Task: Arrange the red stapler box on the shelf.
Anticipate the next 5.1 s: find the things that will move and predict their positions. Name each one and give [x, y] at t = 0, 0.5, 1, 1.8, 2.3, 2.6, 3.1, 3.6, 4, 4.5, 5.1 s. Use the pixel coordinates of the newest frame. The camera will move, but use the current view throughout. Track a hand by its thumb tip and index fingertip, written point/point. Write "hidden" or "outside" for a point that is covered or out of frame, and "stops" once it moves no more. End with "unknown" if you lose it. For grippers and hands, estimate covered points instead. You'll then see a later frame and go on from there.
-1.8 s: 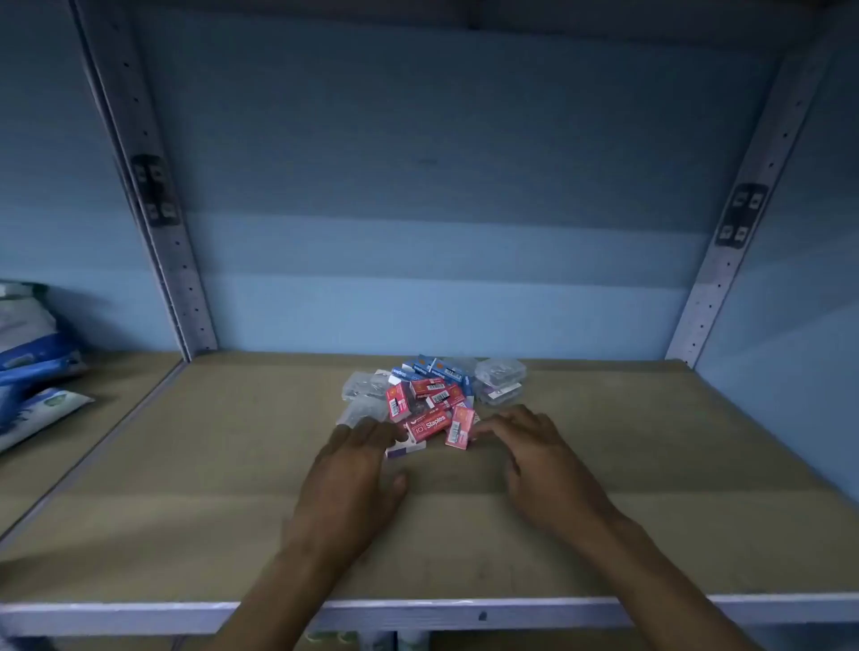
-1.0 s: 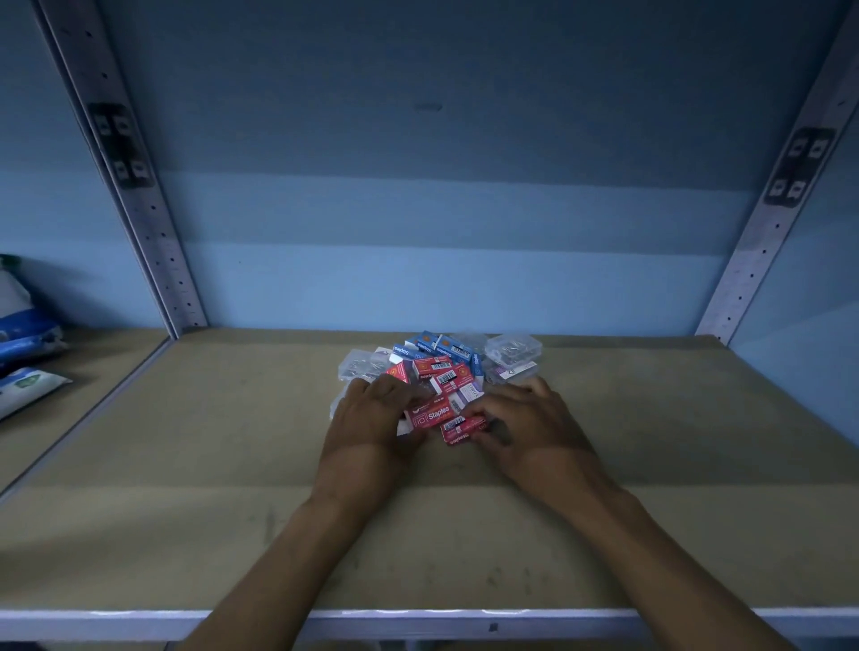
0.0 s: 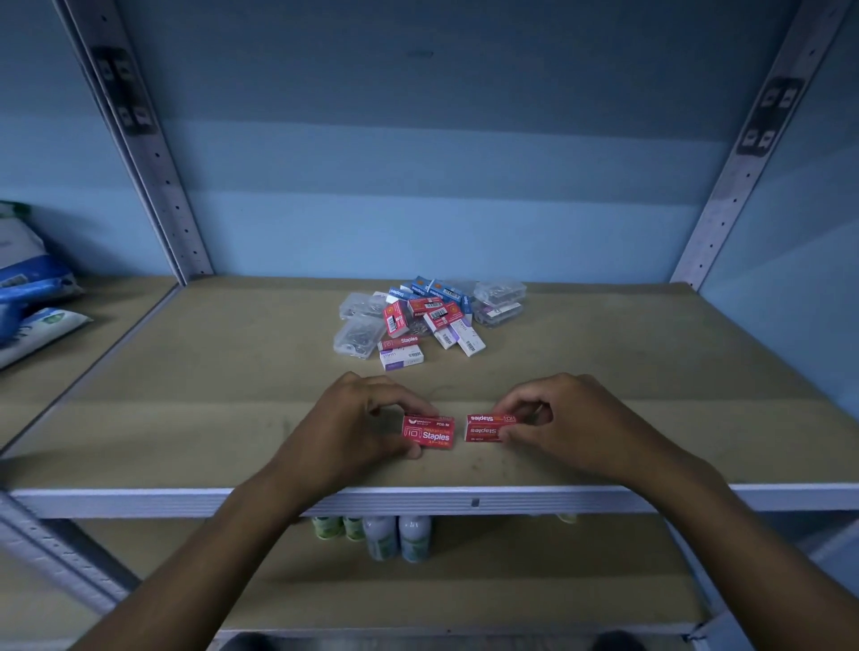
red staple box: [428, 431] [429, 435] [428, 435] [451, 426] [549, 429] [567, 441] [574, 440] stops
red staple box: [490, 428] [487, 421] [496, 428] [529, 437] [643, 440] [670, 446] [663, 439] stops
red staple box: [399, 342] [399, 342] [399, 342] [399, 342] [399, 342] [399, 342] [399, 342] [399, 342] [399, 342] [405, 340] [411, 325]
left hand: [427, 450]/[436, 412] [428, 444]/[429, 422] [423, 442]/[432, 412] [452, 434]/[459, 418] [572, 438]/[571, 422] [600, 450]/[598, 433] [590, 438]/[586, 416] [445, 372]/[445, 362] [380, 343]/[366, 322] [399, 341]/[390, 328] [398, 316]/[395, 315]
right hand: [500, 434]/[492, 420] [497, 429]/[490, 413] [491, 434]/[470, 369] [529, 434]/[518, 422] [641, 439]/[628, 422] [667, 443]/[652, 425] [656, 421]/[643, 405] [539, 382]/[526, 370] [453, 338]/[447, 290] [441, 333]/[424, 299] [433, 322]/[441, 303]

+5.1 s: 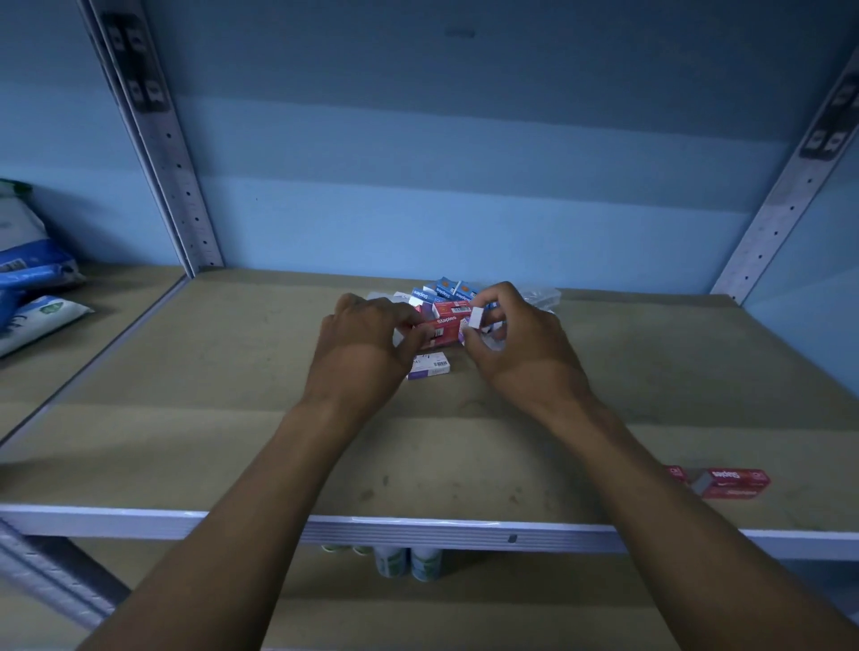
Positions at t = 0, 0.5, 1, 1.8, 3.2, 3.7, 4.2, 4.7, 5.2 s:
red staple box: [440, 332] [448, 407] [449, 445] [453, 451] [467, 445] [437, 459] [457, 456] [630, 432] [721, 459]
red staple box: [478, 319] [510, 408] [524, 435] [525, 437] [527, 437] [527, 437] [530, 428] [662, 417] [695, 442]
left hand: [429, 322]/[423, 321] [437, 402]/[438, 402] [437, 436]/[443, 435] [452, 431]/[458, 410] [468, 451]/[478, 429] [430, 456]/[435, 422] [450, 448]/[458, 432] [575, 419]/[593, 401] [641, 440]/[662, 423]
right hand: [466, 330]/[475, 309] [545, 425]/[522, 398] [558, 452]/[544, 423] [536, 428]/[519, 412] [540, 438]/[517, 427] [539, 439]/[517, 426] [547, 427]/[525, 415] [681, 420]/[665, 406] [722, 440]/[695, 424]

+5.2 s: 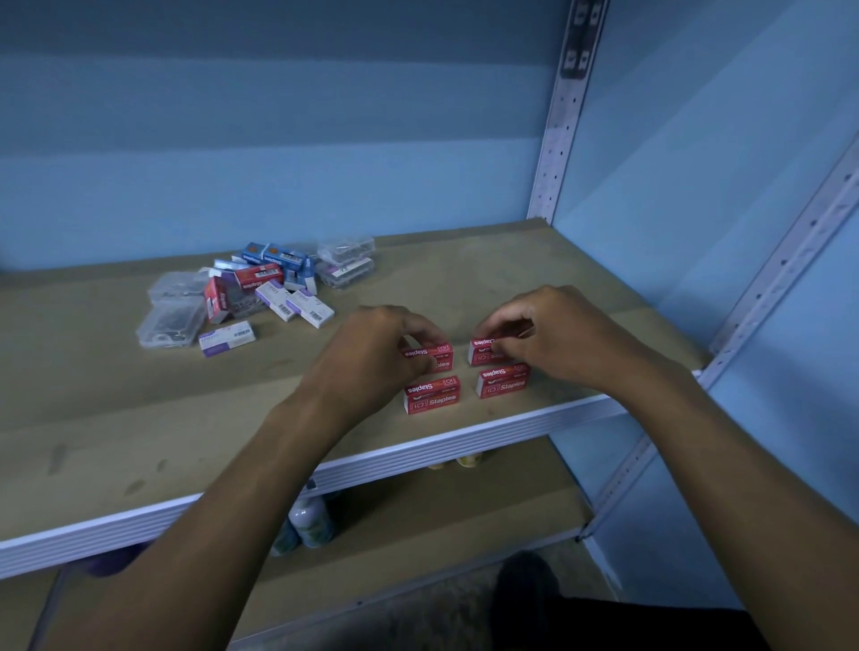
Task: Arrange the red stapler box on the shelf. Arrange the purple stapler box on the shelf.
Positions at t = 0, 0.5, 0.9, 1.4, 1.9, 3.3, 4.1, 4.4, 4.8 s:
red staple box: [429, 358] [429, 360] [286, 371] [286, 371] [286, 371] hidden hidden hidden hidden
purple and white staple box: [227, 338] [227, 338] [227, 338] [227, 338] [227, 338] [238, 388] [237, 391] [253, 402] [274, 424]
purple and white staple box: [311, 309] [311, 309] [311, 309] [311, 309] [311, 309] [308, 373] [310, 382] [328, 392] [349, 408]
left hand: [429, 361]/[446, 341] [429, 365]/[441, 342] [328, 361]/[327, 332] [210, 360]/[214, 330] [239, 361]/[225, 313] [207, 373]/[229, 376] [228, 392]/[245, 375] [250, 402]/[255, 377] [269, 424]/[281, 388]
right hand: [498, 344]/[476, 336] [494, 345]/[473, 337] [405, 316]/[392, 311] [332, 306]/[321, 304] [314, 326]/[303, 268] [310, 353]/[289, 362] [312, 375]/[288, 373] [332, 385]/[306, 383] [349, 408]/[326, 401]

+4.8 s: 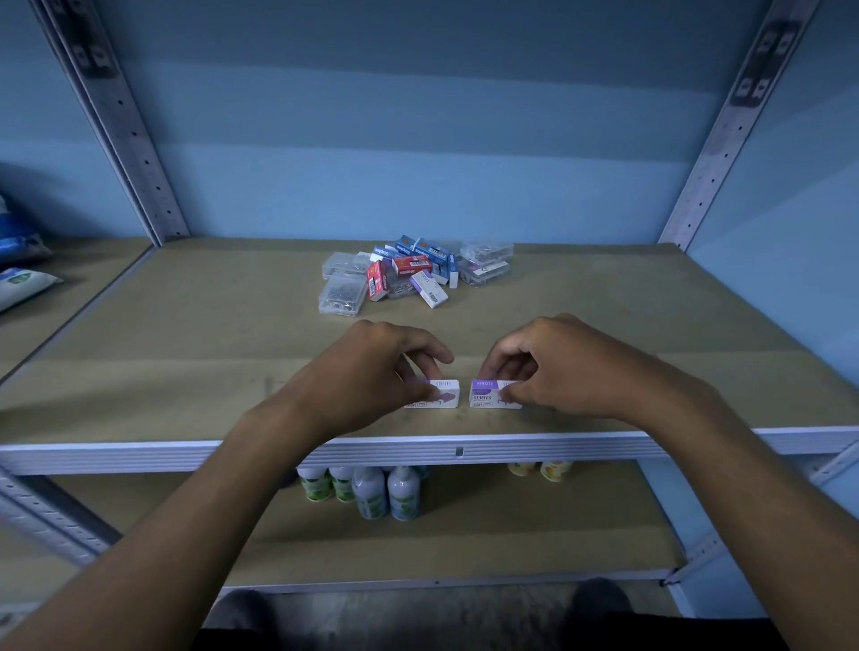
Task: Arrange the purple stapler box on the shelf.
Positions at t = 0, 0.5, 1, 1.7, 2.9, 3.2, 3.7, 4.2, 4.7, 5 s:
red staple box: [377, 279] [377, 279] [377, 279] [377, 280] [396, 322] [402, 335] [394, 340] [388, 344] [397, 346] [422, 320]
red staple box: [411, 264] [411, 264] [411, 264] [401, 263] [470, 339] [474, 352] stops
left hand: [438, 392]/[449, 363] [440, 393]/[450, 360] [393, 336]/[395, 310] [403, 305]/[379, 252] [414, 330]/[410, 323] [418, 352]/[418, 338] [396, 358]/[416, 332] [391, 355]/[409, 302] [409, 353]/[418, 339] [427, 331]/[428, 308]
right hand: [503, 392]/[483, 382] [488, 380]/[482, 366] [463, 335]/[449, 318] [408, 283]/[389, 243] [476, 333]/[461, 324] [482, 348]/[465, 340] [477, 346]/[461, 342] [473, 347]/[459, 340] [480, 349]/[461, 341] [484, 349]/[463, 343]

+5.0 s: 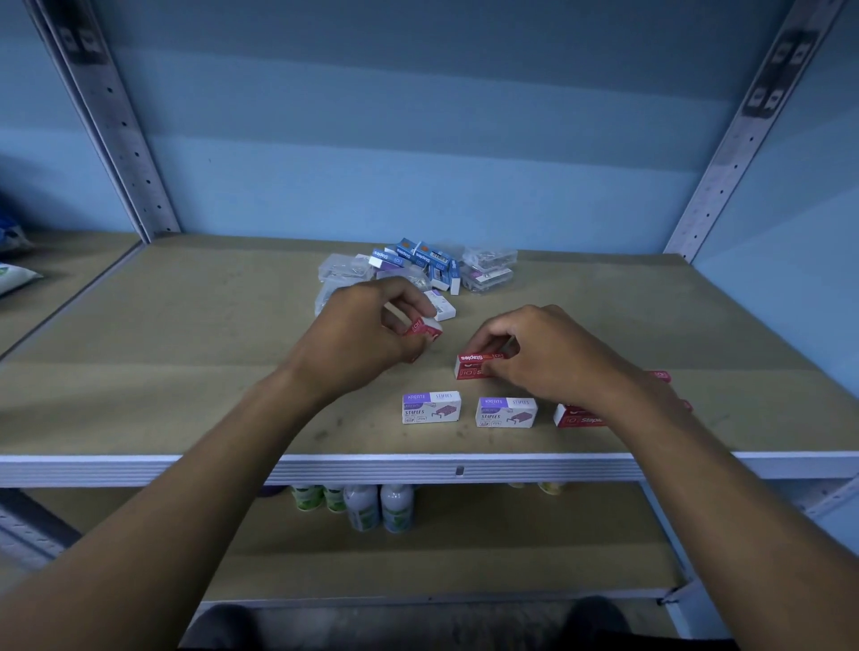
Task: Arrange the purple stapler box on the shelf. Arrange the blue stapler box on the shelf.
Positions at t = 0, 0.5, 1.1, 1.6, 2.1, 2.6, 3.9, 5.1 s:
red staple box: [424, 330] [404, 352] [391, 363] [477, 320] [607, 330] [575, 343] [556, 353] [556, 353]
red staple box: [476, 366] [476, 366] [477, 367] [593, 320] [712, 345] [637, 353] hidden [624, 351]
left hand: [429, 341]/[431, 317] [388, 355]/[400, 332] [393, 372]/[406, 353] [483, 328]/[484, 310] [606, 338]/[613, 323] [577, 349]/[578, 338] [426, 334]/[430, 309] [427, 252]/[423, 238]
right hand: [488, 361]/[466, 354] [487, 362]/[464, 355] [482, 362]/[458, 356] [579, 321]/[562, 300] [687, 346]/[671, 325] [628, 349]/[602, 337] [514, 322]/[505, 305] [456, 293]/[453, 256]

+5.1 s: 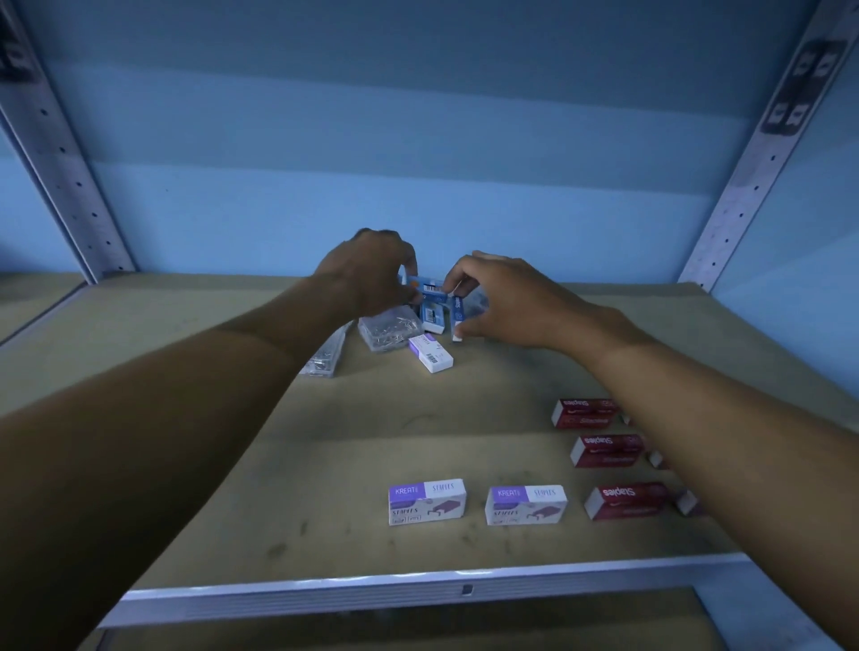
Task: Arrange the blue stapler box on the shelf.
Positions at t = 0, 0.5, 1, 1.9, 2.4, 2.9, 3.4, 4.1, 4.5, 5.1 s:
blue staple box: [413, 282] [420, 353] [387, 428] [399, 442] [396, 437] [398, 433] [452, 386] [819, 457] [818, 487] [820, 494]
blue staple box: [456, 315] [486, 396] [496, 429] [490, 429] [488, 434] [488, 435] [578, 380] outside outside outside
left hand: [418, 290]/[413, 273] [396, 357]/[385, 366] [377, 411]/[361, 432] [382, 445]/[396, 427] [395, 431]/[423, 401] [392, 442]/[431, 418] [451, 397]/[489, 372] [814, 458]/[855, 414] [822, 487]/[856, 440] [812, 500]/[850, 440]
right hand: [453, 338]/[448, 295] [493, 422]/[469, 364] [503, 455]/[481, 396] [503, 433]/[482, 401] [490, 438]/[448, 405] [500, 429]/[455, 433] [593, 384]/[550, 369] outside outside outside/[857, 475]

